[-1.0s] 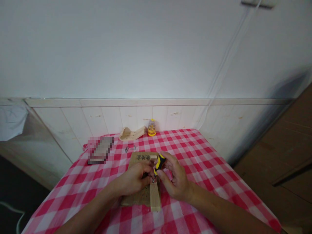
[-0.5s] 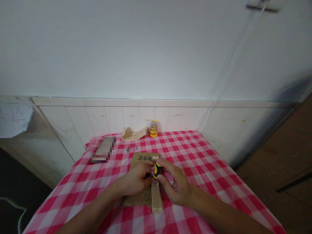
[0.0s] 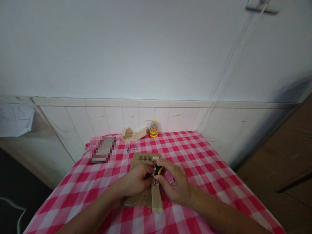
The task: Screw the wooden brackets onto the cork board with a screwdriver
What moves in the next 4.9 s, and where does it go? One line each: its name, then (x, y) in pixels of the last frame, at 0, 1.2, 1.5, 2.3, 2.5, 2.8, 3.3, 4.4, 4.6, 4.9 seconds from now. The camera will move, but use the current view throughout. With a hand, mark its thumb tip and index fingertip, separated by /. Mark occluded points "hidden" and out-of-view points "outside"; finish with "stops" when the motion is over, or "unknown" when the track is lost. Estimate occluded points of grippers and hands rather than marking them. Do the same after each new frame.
left hand: (156, 179)/(158, 186) (156, 173)/(151, 169) (154, 175)/(153, 171) (153, 176)/(158, 185) (153, 176)/(159, 183) (154, 175)/(157, 182) (154, 181)/(158, 185) stops

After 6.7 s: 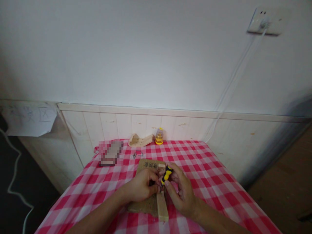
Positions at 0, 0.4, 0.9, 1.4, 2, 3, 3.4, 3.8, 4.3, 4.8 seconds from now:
yellow and black screwdriver: (166, 175) (166, 171) (166, 170) (172, 159) (166, 161) (168, 160) (160, 159) (165, 161) stops
light wooden bracket: (161, 196) (162, 190) (162, 189) (161, 186) stops
left hand: (162, 189)/(162, 195) (159, 184)/(162, 189) (160, 183)/(162, 188) (154, 173)/(158, 172) (156, 173)/(163, 177) stops
right hand: (168, 181)/(169, 164) (168, 177)/(167, 161) (166, 176)/(166, 160) (170, 164)/(175, 150) (167, 167)/(168, 153) (165, 166)/(168, 152) (161, 165)/(156, 150) (165, 165)/(165, 151) stops

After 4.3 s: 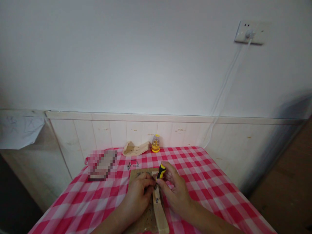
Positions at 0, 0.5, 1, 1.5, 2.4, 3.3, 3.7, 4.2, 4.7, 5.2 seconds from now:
yellow and black screwdriver: (161, 172) (162, 172) (160, 174) (161, 172) (159, 174) (160, 174) (162, 173) (168, 176) stops
right hand: (159, 179)/(160, 163) (161, 178)/(161, 162) (161, 179)/(159, 164) (161, 180)/(160, 163) (161, 180)/(160, 165) (162, 180)/(161, 164) (162, 178)/(161, 163) (166, 182)/(169, 163) (165, 187)/(168, 166) (164, 184)/(167, 164)

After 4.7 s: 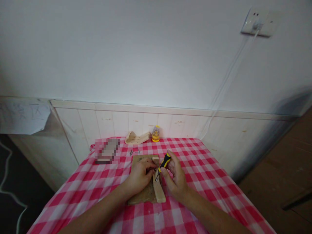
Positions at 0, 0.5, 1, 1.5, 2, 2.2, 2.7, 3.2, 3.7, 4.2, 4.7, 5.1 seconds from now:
light wooden bracket: (156, 181) (157, 179) (157, 180) (157, 181) (158, 182) (157, 181) (157, 182) (159, 187) (159, 188) (159, 189) (159, 188) (158, 185)
left hand: (153, 170)/(159, 170) (153, 170)/(159, 170) (153, 171)/(159, 171) (154, 171)/(160, 172) (154, 171)/(160, 172) (154, 170)/(159, 172) (154, 171)/(160, 171) (155, 174)/(161, 176) (155, 175)/(160, 175) (154, 174)/(160, 177) (154, 174)/(160, 176) (153, 171)/(159, 173)
right hand: (164, 168)/(167, 152) (164, 166)/(166, 150) (165, 167)/(167, 151) (165, 168)/(167, 152) (164, 171)/(165, 155) (164, 172)/(164, 156) (161, 170)/(162, 156) (166, 161)/(170, 148) (165, 163)/(169, 150) (165, 169)/(164, 154) (165, 166)/(165, 152) (167, 165)/(170, 151)

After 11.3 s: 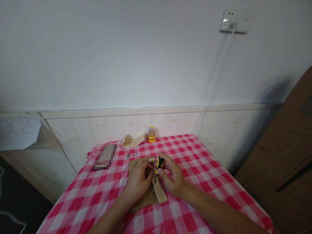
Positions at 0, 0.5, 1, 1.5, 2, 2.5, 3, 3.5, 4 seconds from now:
yellow and black screwdriver: (159, 164) (159, 164) (158, 166) (160, 164) (161, 157) (155, 160) (157, 160) (157, 160) (160, 162)
right hand: (160, 169)/(159, 153) (160, 170)/(158, 153) (158, 170)/(156, 155) (157, 168)/(157, 153) (159, 161)/(161, 147) (157, 165)/(154, 151) (157, 165)/(154, 151) (155, 165)/(154, 152) (159, 168)/(161, 151)

